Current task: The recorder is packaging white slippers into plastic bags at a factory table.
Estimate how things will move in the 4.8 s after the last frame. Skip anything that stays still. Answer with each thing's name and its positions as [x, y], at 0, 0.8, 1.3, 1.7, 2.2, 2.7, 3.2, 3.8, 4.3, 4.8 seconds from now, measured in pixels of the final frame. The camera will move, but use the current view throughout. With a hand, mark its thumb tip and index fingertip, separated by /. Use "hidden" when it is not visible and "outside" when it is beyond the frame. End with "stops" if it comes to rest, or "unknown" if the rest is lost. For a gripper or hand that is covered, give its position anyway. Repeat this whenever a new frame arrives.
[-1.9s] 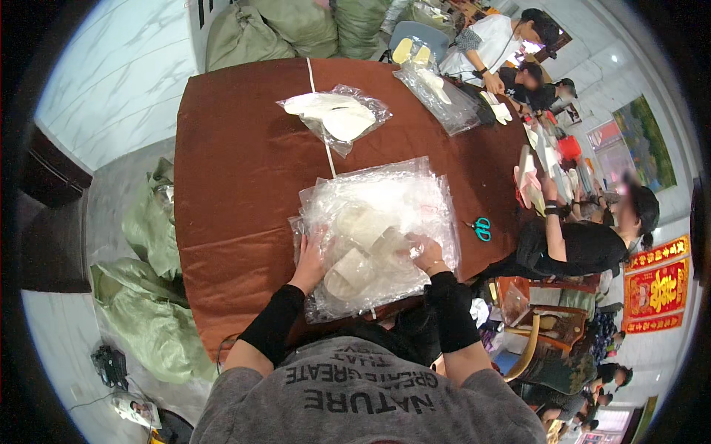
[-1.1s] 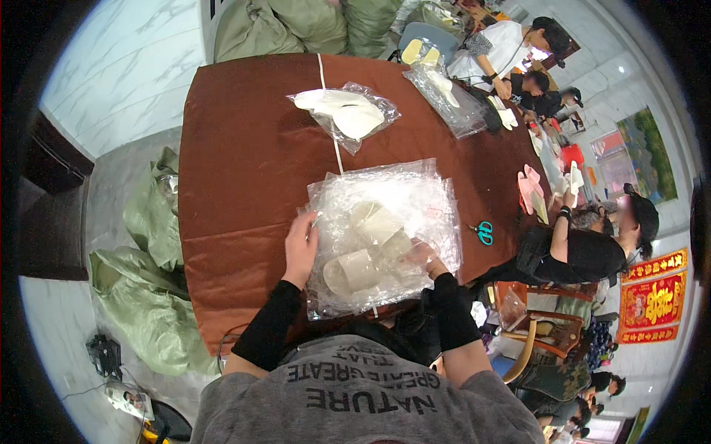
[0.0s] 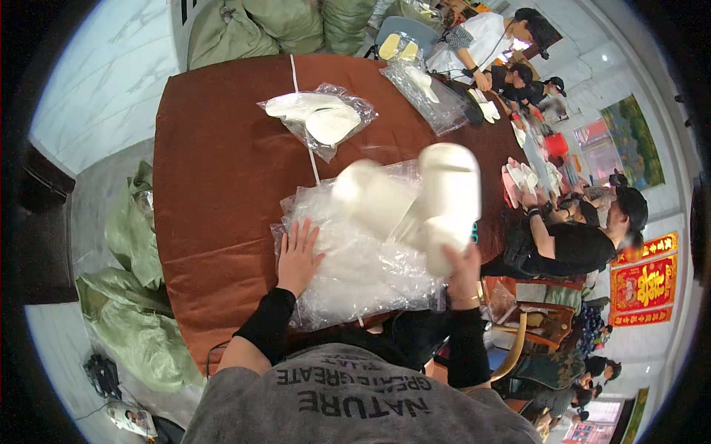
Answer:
pair of white slippers: [417, 205] [490, 178] [459, 150] stops
pair of white slippers: [317, 115] [317, 115] [317, 115] [383, 125] [436, 219] [382, 240] [371, 234] [389, 234] stops
clear plastic bag: [323, 119] [323, 119] [323, 119] [379, 125] [427, 211] [370, 236] [359, 238] [366, 235] [364, 238] [370, 236]
right hand: [442, 246]/[447, 230] [504, 186]/[519, 180] [317, 146]/[320, 115] [432, 111]/[428, 101] [450, 172]/[440, 156] [457, 230]/[452, 229] [404, 250]/[405, 247] [424, 243]/[435, 241] [424, 235]/[431, 232] [434, 236]/[444, 230]

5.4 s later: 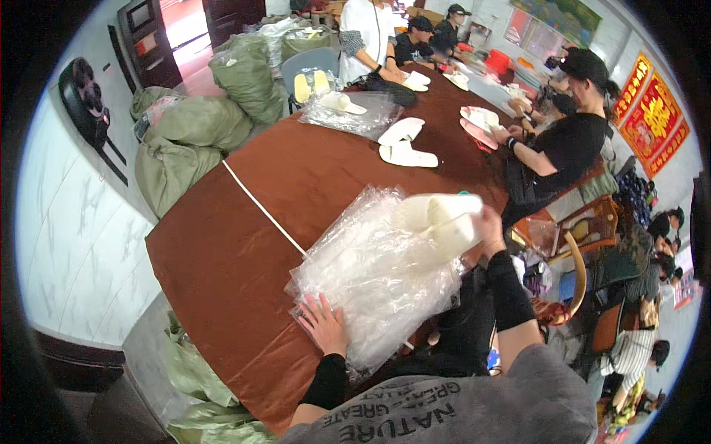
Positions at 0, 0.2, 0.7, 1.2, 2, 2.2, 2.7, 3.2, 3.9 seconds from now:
pair of white slippers: [440, 222] [467, 191] [394, 284] [406, 266] [439, 157] stops
teal-handled scissors: [463, 193] [463, 193] [463, 193] [463, 193] [463, 193] [463, 193] [466, 202] [452, 219] [385, 260]
right hand: [467, 219]/[473, 209] [506, 192]/[508, 188] [429, 258]/[435, 251] [447, 242]/[452, 240] [415, 284]/[410, 259] [400, 282]/[396, 260] [469, 219]/[465, 207] [451, 222]/[452, 210] [380, 269]/[374, 254]

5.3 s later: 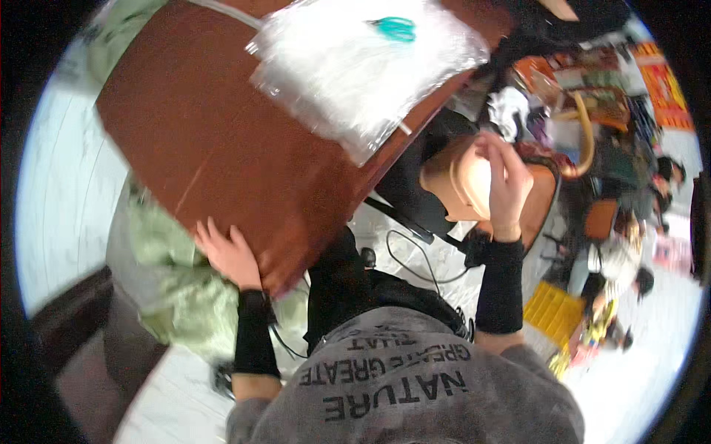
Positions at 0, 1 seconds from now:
left hand: [235, 227]/[213, 218] [267, 434]/[267, 431]
right hand: [492, 147]/[485, 133] [218, 408]/[210, 399]

